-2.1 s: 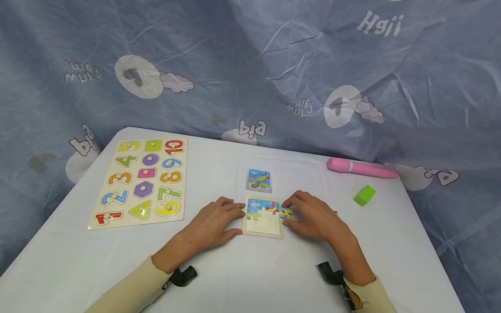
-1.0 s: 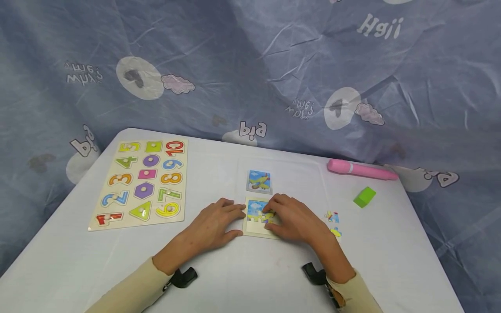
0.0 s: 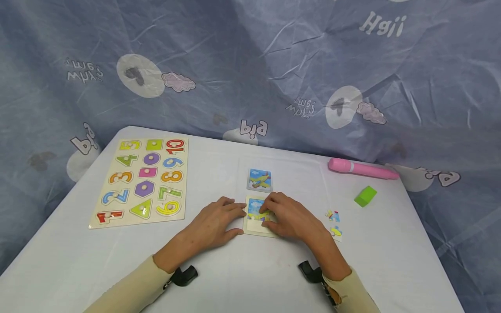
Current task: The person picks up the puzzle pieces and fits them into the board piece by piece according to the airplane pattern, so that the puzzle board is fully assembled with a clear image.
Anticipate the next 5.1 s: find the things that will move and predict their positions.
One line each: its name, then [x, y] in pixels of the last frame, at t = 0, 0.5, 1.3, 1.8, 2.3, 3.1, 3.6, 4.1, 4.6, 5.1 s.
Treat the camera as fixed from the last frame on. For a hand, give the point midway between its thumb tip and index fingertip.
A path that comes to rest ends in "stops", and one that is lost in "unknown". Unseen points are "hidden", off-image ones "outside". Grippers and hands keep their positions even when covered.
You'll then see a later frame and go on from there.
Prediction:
blue puzzle piece with red and yellow marks: [333, 216] [333, 216] [333, 216] [333, 216] [333, 216] [333, 215] [331, 214] [326, 215] [313, 214] [300, 216]
right hand: [268, 220] [272, 220] [293, 218] [312, 215] [326, 214] [341, 217] [338, 217] [333, 217] [321, 216] [307, 219]

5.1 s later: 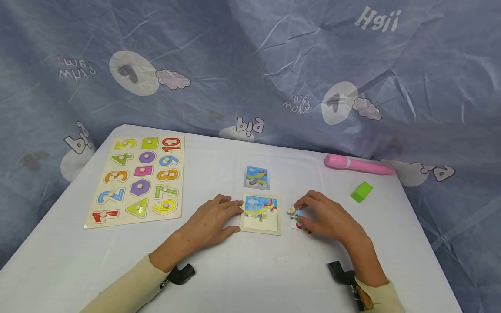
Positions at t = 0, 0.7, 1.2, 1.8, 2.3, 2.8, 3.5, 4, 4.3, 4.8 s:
blue puzzle piece with red and yellow marks: [297, 213] [281, 214] [273, 213] stops
right hand: [304, 215] [290, 218] [282, 216] [279, 216] [278, 217] [279, 217] [292, 218] [299, 222] stops

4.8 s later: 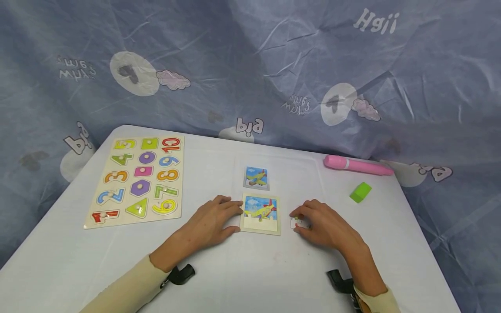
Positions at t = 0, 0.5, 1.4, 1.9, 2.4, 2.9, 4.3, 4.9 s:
white puzzle piece with red airplane nose: [296, 223] [293, 221] [276, 216] [268, 214] [258, 217] [252, 222] stops
right hand: [300, 224] [298, 223] [281, 217] [273, 216] [262, 220] [257, 222] [255, 224] [264, 221]

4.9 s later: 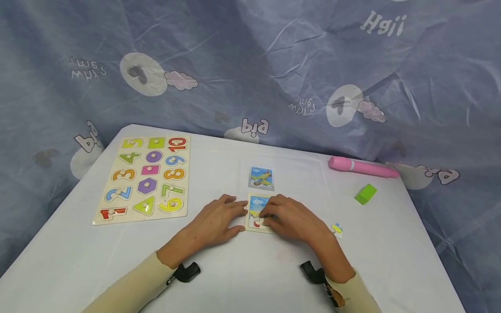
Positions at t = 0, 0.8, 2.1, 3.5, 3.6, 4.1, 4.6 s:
puzzle piece with red and yellow airplane belly: hidden hidden [319, 230] [286, 223] [283, 223] [271, 224] [265, 224]
right hand: [269, 221] [293, 223] [324, 232] [292, 226] [290, 225] [279, 226] [273, 226]

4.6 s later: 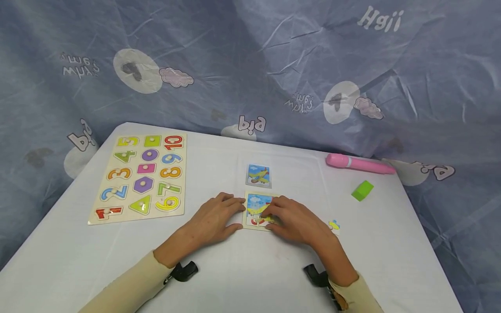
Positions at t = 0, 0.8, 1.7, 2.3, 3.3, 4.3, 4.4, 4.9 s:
puzzle piece with yellow wing tip: [334, 226] [334, 226] hidden hidden [334, 227] [318, 225] [316, 224] [297, 222]
right hand: [271, 224] [269, 225] [299, 222] [316, 224] [337, 229] [323, 228] [320, 227] [301, 226]

